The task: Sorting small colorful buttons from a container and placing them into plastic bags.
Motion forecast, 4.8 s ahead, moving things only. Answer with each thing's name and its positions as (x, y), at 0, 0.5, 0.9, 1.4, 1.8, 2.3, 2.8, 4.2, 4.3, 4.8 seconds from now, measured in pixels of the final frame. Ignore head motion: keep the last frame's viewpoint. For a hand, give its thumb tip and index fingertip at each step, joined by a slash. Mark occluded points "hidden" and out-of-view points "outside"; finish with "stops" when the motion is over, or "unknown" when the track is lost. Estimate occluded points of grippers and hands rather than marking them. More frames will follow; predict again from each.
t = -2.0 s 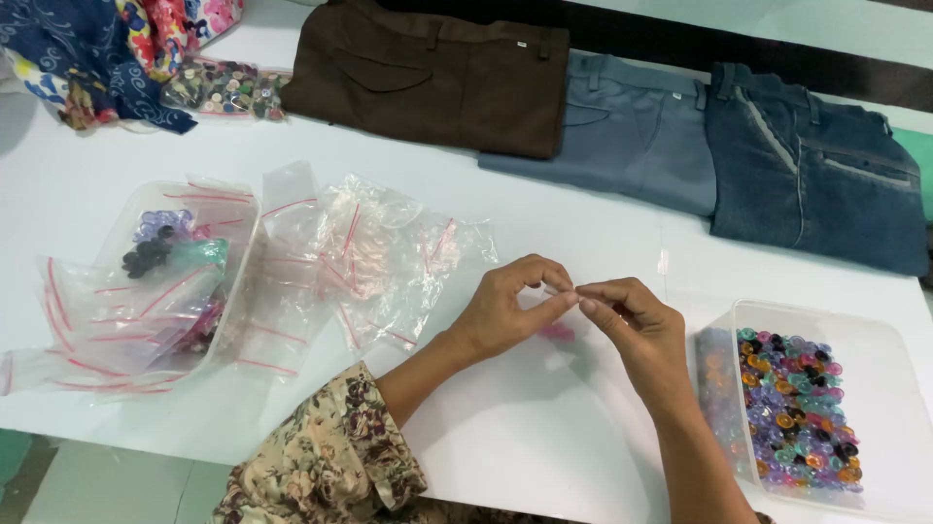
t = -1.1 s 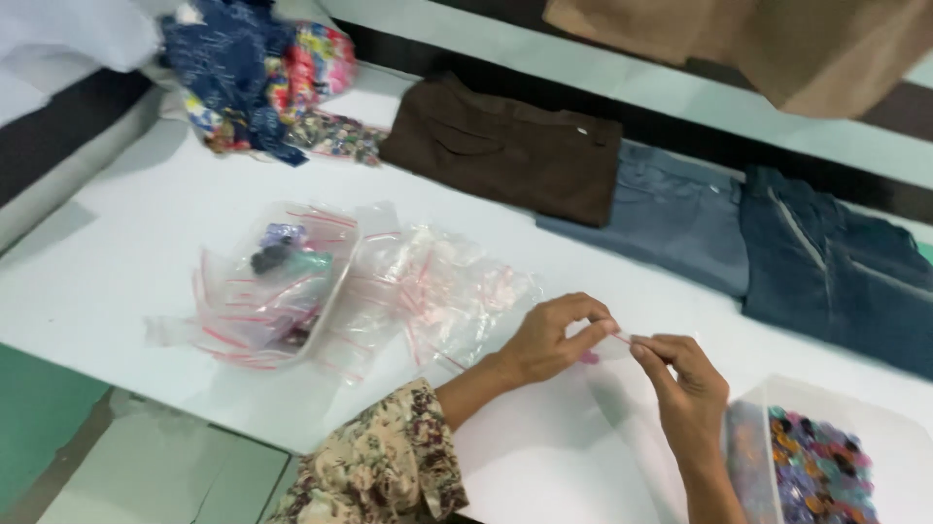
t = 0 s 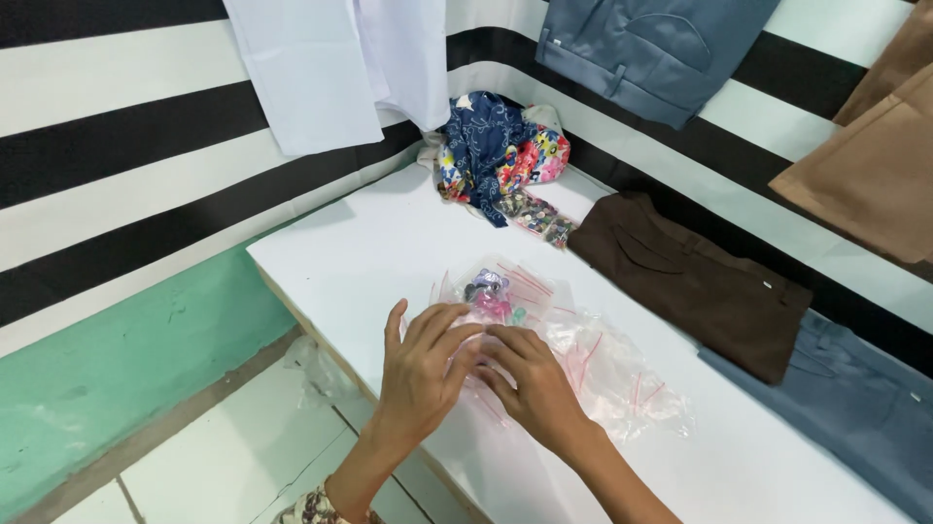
left hand: (475, 342)/(479, 330) (495, 359)/(477, 362) (639, 429)/(657, 414) outside outside outside outside outside outside outside
right hand: (476, 369)/(475, 347) (477, 384)/(482, 361) (701, 464)/(709, 411) outside outside outside outside outside outside outside

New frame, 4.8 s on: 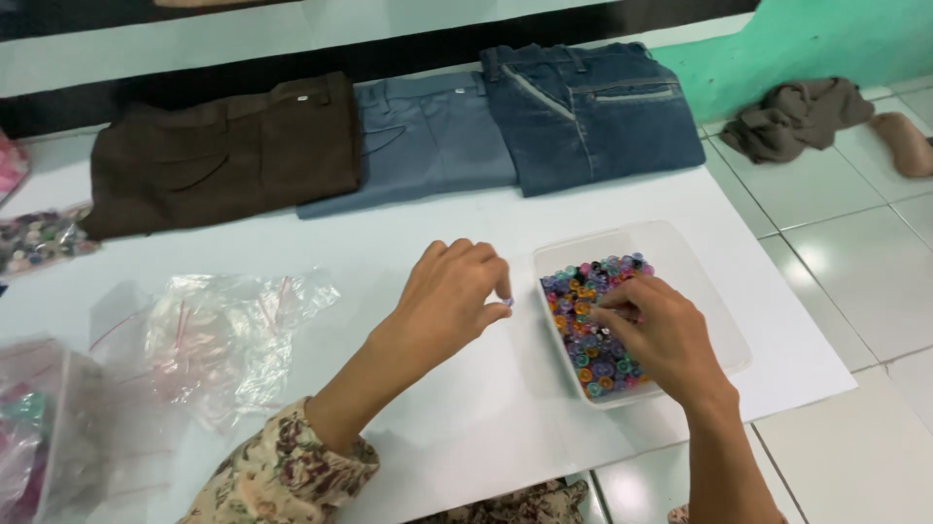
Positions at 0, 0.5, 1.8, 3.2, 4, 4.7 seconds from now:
translucent purple button: (509, 303) hidden (417, 378) stops
left hand: (500, 312)/(498, 296) (427, 380)/(411, 373) (571, 333)/(579, 349) (419, 405)/(407, 417) (539, 366)/(550, 364) (586, 347)/(585, 355)
right hand: (594, 319)/(604, 306) (441, 383)/(446, 375) (618, 354)/(612, 344) (453, 412)/(446, 395) (600, 361)/(595, 344) (632, 364)/(618, 346)

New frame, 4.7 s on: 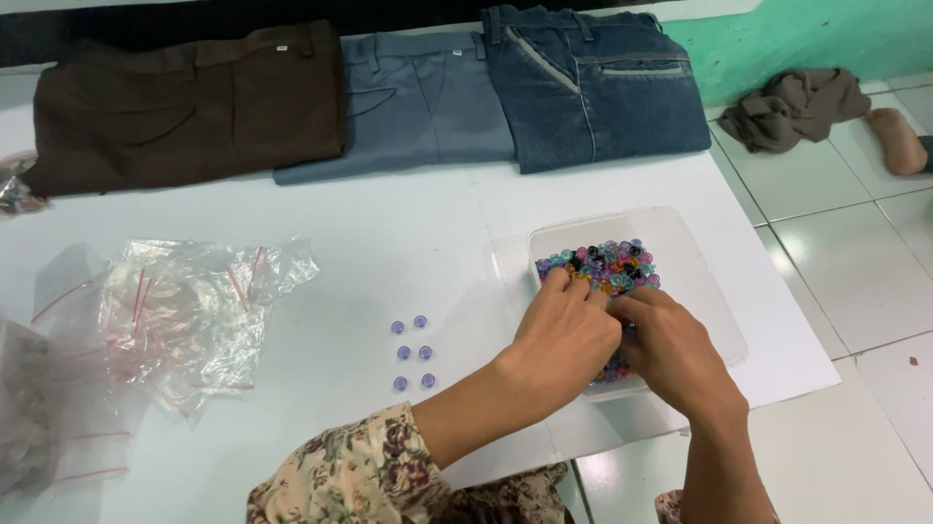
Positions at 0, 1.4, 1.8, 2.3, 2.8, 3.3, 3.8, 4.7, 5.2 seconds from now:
translucent purple button: hidden hidden hidden hidden hidden (482, 321) hidden hidden (349, 342)
left hand: (583, 331)/(582, 338) (428, 402)/(424, 389) (566, 368)/(574, 379) (592, 357)/(590, 360) (591, 351)/(592, 360) (500, 321)/(494, 317) (402, 306)/(397, 304) (270, 261)/(274, 256) (223, 248)/(234, 233)
right hand: (627, 348)/(613, 330) (476, 456)/(476, 439) (630, 364)/(621, 346) (635, 363)/(628, 370) (620, 356)/(621, 363) (590, 324)/(599, 315) (425, 311)/(427, 304) (317, 287)/(313, 271) (348, 265)/(348, 265)

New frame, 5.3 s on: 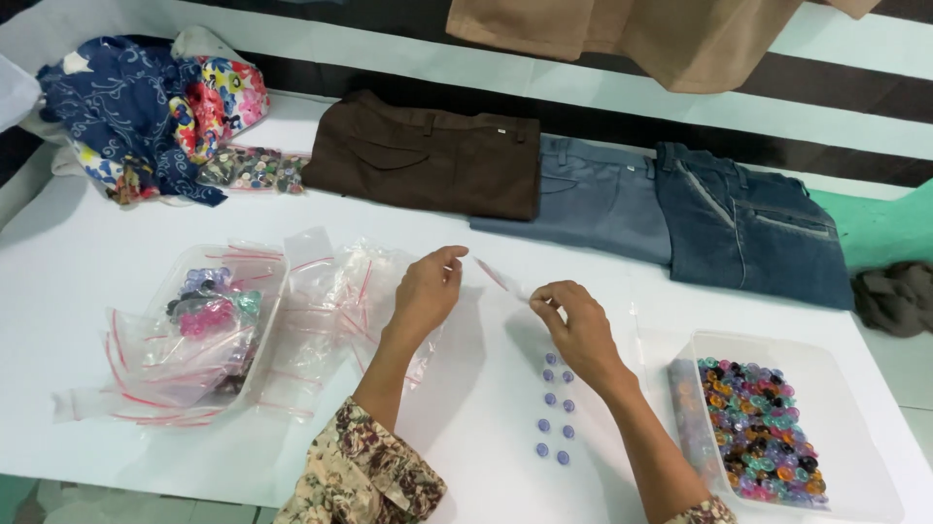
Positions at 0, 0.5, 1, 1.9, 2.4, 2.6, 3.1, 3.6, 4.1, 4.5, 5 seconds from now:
small clear zip bag with red seal: (503, 282) (550, 305) (550, 334) (538, 322) (535, 320) (535, 321) (533, 325) (536, 331) (523, 310) (527, 319) (537, 330)
translucent purple button: (548, 376) (548, 376) (548, 376) (548, 376) (548, 376) (548, 376) (548, 376) (548, 376) (548, 376) (547, 367) (568, 331)
translucent purple button: (550, 358) (550, 358) (550, 358) (550, 358) (550, 358) (548, 356) (564, 323) hidden hidden hidden hidden
left hand: (455, 273)/(463, 258) (547, 314)/(542, 311) (542, 334)/(541, 326) (551, 347)/(547, 305) (550, 345)/(545, 305) (549, 344)/(544, 304) (548, 348)/(544, 308) (554, 354)/(548, 314) (538, 334)/(533, 292) (543, 340)/(538, 299) (552, 354)/(551, 312)
right hand: (535, 304)/(532, 303) (586, 319)/(585, 304) (546, 339)/(557, 332) (580, 329)/(574, 316) (551, 365)/(546, 352) (552, 364)/(546, 353) (567, 333)/(566, 319) (564, 336)/(563, 321) (556, 377)/(553, 354) (552, 372)/(544, 355) (569, 339)/(568, 321)

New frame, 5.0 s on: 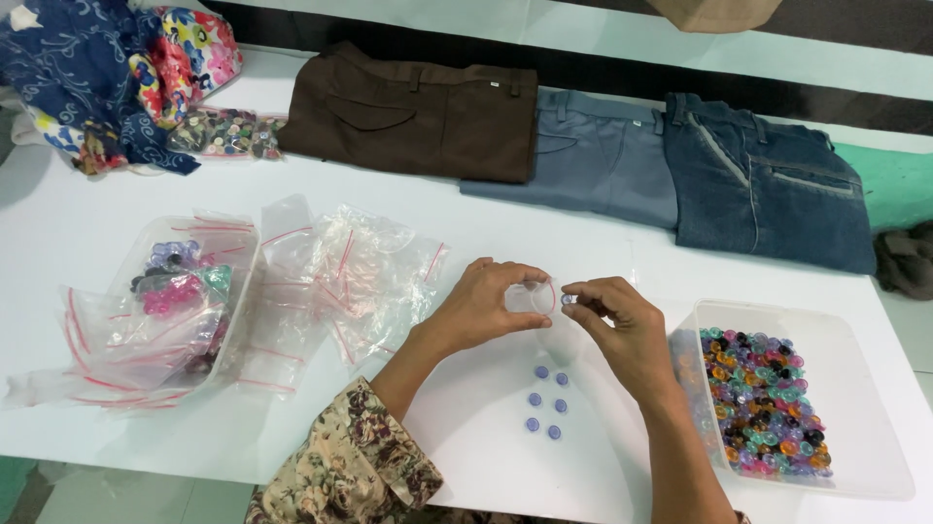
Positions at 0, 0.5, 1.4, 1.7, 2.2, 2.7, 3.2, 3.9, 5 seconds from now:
small clear zip bag with red seal: (534, 300) (534, 302) (521, 281) (536, 302) (538, 310) (533, 304) (522, 288) (538, 307) (534, 305)
translucent purple button: (541, 371) (541, 371) (544, 376) (568, 327) hidden hidden hidden hidden hidden
translucent purple button: (535, 399) (535, 399) (535, 399) (535, 399) (535, 399) (535, 399) (539, 398) (574, 319) hidden
left hand: (549, 325)/(549, 280) (549, 327)/(548, 281) (536, 305)/(533, 260) (547, 330)/(548, 283) (553, 341)/(556, 292) (541, 330)/(544, 283) (536, 313)/(536, 270) (546, 335)/(550, 286) (544, 333)/(546, 286)
right hand: (568, 309)/(566, 290) (567, 309)/(565, 290) (549, 388)/(540, 374) (568, 339)/(565, 317) (569, 325)/(568, 303) (566, 334)/(566, 318) (552, 408)/(536, 407) (577, 335)/(574, 315) (563, 358)/(562, 341)

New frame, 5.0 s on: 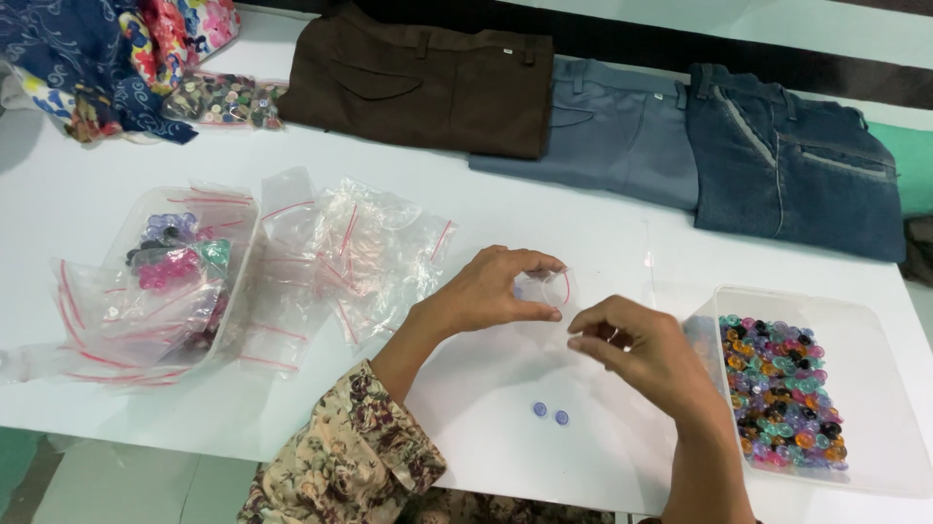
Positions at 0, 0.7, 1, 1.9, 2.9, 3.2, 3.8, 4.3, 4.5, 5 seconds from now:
small clear zip bag with red seal: (545, 291) (540, 285) (552, 296) (561, 303) (605, 272) stops
translucent purple button: (539, 409) (544, 408) (581, 322) hidden hidden hidden hidden hidden hidden hidden
left hand: (555, 320)/(558, 271) (555, 313)/(559, 267) (564, 325)/(574, 279) (575, 338)/(578, 288) (582, 310)/(585, 295) (575, 307)/(578, 294) (581, 322)/(579, 307) (573, 288)/(570, 285) (574, 295)/(572, 291) (579, 291)/(578, 289)
right hand: (573, 347)/(573, 329) (557, 414)/(544, 417) (579, 333)/(582, 321) (588, 313)/(597, 293) (593, 294)/(600, 292) (581, 297)/(587, 295) (581, 301)/(588, 293) (588, 284)/(585, 291) (590, 289)/(595, 300) (585, 296)/(595, 304)

